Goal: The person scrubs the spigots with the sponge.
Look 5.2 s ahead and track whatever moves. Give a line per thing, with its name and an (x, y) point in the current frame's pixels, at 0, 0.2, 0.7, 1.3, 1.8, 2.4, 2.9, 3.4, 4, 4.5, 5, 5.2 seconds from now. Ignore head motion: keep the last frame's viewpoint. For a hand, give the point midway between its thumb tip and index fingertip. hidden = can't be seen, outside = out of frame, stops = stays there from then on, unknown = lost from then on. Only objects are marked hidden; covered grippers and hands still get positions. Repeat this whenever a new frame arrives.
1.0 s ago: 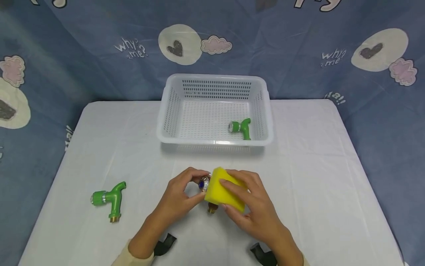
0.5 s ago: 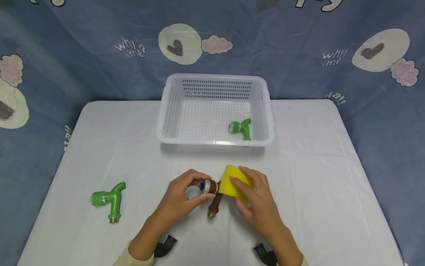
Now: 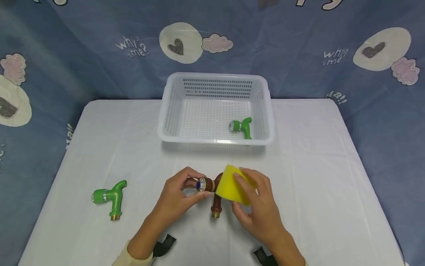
yellow sponge: (235, 185) (226, 192) (242, 183) (223, 194) (240, 183) (227, 193) (242, 183) (234, 190) (237, 184) (239, 183) (238, 183) (245, 182)
right hand: (228, 187) (219, 193) (237, 183) (218, 194) (234, 184) (222, 192) (237, 184) (229, 190) (231, 186) (235, 185) (232, 182) (239, 181)

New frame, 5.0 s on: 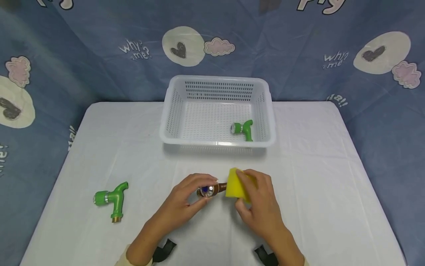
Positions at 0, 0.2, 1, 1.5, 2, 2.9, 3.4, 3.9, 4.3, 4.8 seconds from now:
yellow sponge: (240, 185) (246, 184) (237, 191) (238, 202) (241, 191) (226, 194) (212, 213) (218, 198) (218, 210) (229, 193)
brown spigot: (214, 190) (216, 188) (225, 195) (223, 189) (216, 181) (210, 174) (208, 177) (209, 176) (211, 180) (213, 181)
left hand: (207, 191) (206, 190) (206, 194) (201, 184) (194, 180) (194, 176) (195, 177) (196, 181) stops
right hand: (233, 184) (240, 183) (229, 184) (224, 198) (231, 187) (217, 194) (203, 210) (209, 198) (208, 209) (224, 196)

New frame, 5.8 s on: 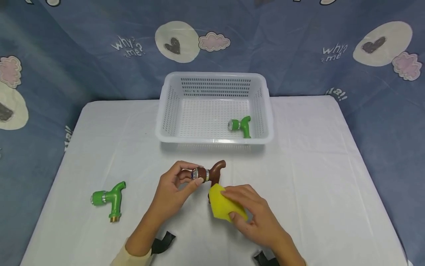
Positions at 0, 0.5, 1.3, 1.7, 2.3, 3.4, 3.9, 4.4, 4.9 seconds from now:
yellow sponge: (226, 203) (244, 204) (252, 200) (249, 199) (245, 196) (241, 199) (236, 200) (213, 202) (213, 196)
brown spigot: (212, 177) (211, 152) (212, 122) (214, 125) (210, 125) stops
green spigot: (113, 198) (113, 198) (113, 198) (113, 198) (113, 198) (111, 197) (149, 192) (196, 193) (195, 196)
left hand: (194, 174) (189, 151) (197, 114) (197, 121) (183, 109) (92, 196) (135, 191) (183, 194) (186, 196)
right hand: (220, 201) (239, 198) (249, 196) (246, 195) (242, 193) (237, 196) (233, 196) (208, 205) (205, 200)

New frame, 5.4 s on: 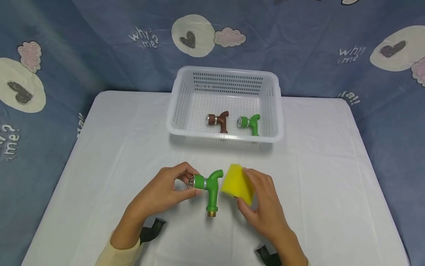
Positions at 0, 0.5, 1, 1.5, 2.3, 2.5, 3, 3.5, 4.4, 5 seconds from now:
yellow sponge: (238, 185) (224, 192) (238, 181) (224, 193) (231, 189) (234, 187) (233, 189) (231, 193) (231, 188) (245, 184)
green spigot: (210, 187) (209, 187) (211, 188) (210, 184) (208, 188) (209, 187) (209, 189) (208, 186) (210, 183) (208, 177)
right hand: (233, 184) (216, 194) (232, 183) (218, 194) (228, 190) (229, 190) (228, 191) (225, 195) (224, 191) (238, 187)

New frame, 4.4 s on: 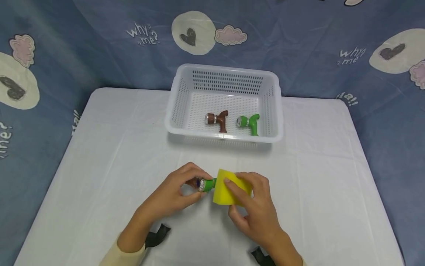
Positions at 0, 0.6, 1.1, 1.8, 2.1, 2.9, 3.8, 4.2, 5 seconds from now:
yellow sponge: (231, 188) (245, 185) (231, 188) (242, 181) (233, 182) (236, 183) (232, 195) (240, 184) (231, 189)
green spigot: (211, 184) (209, 178) (214, 185) (214, 193) (216, 200) (217, 203) (215, 193) (217, 196) (208, 181)
left hand: (202, 187) (196, 183) (205, 184) (204, 193) (208, 198) (212, 200) (205, 191) (200, 189) (193, 173)
right hand: (225, 192) (238, 187) (225, 188) (235, 182) (227, 184) (226, 185) (227, 193) (233, 186) (225, 191)

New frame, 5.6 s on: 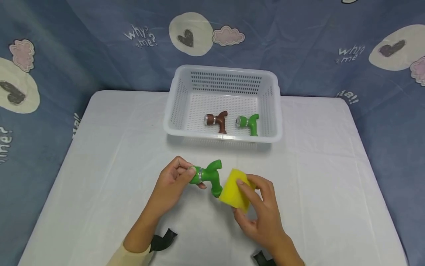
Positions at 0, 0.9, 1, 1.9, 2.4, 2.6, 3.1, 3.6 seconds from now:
yellow sponge: (237, 191) (226, 201) (228, 200) (237, 195) (240, 193) (239, 193) (241, 192) (261, 185)
green spigot: (210, 176) (201, 161) (198, 151) (195, 118) (199, 118) (202, 118) stops
left hand: (189, 170) (181, 155) (177, 146) (184, 105) (187, 103) (185, 108) (186, 106) (177, 119)
right hand: (229, 193) (217, 201) (221, 199) (230, 195) (234, 192) (232, 193) (235, 191) (257, 184)

